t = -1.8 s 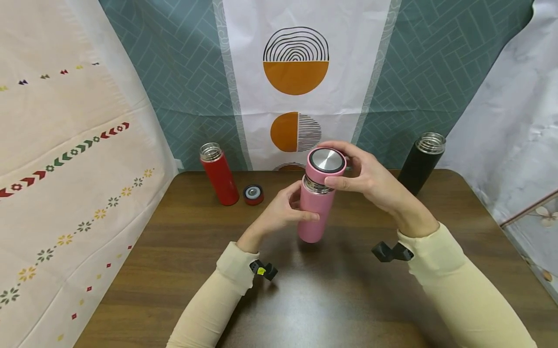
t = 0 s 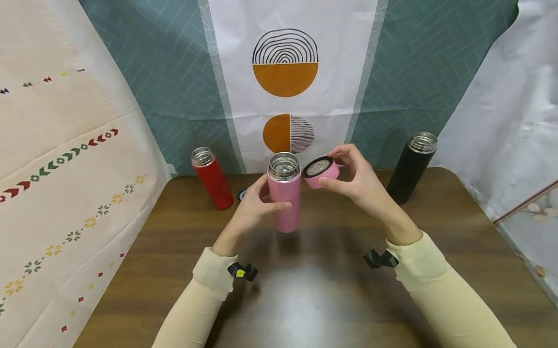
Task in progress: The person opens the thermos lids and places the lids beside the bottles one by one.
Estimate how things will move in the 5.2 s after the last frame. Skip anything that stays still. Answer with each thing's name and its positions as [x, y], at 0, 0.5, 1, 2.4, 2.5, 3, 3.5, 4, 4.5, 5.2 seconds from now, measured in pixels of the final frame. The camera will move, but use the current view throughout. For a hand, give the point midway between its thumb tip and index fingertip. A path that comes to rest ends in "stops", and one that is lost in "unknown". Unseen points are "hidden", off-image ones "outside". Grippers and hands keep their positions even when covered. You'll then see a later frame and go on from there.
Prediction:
pink thermos bottle: [285, 195] [269, 189] [249, 189] [198, 203] stops
pink thermos lid: [321, 172] [312, 176] [295, 187] [241, 216] [240, 217] [238, 222] stops
left hand: [284, 187] [268, 183] [246, 184] [194, 194] [193, 194] [194, 197] [192, 197] [188, 194] [169, 191] [227, 190]
right hand: [323, 167] [315, 175] [296, 186] [238, 217] [237, 218] [235, 222] [233, 225] [236, 216] [250, 205] [282, 188]

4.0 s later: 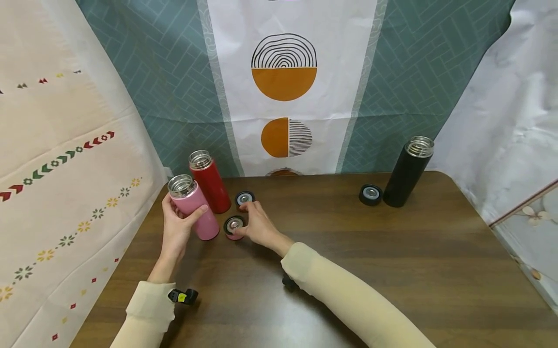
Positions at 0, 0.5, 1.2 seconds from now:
left hand: [185, 197] [166, 194] [225, 193]
right hand: [234, 220] [248, 208] [281, 191]

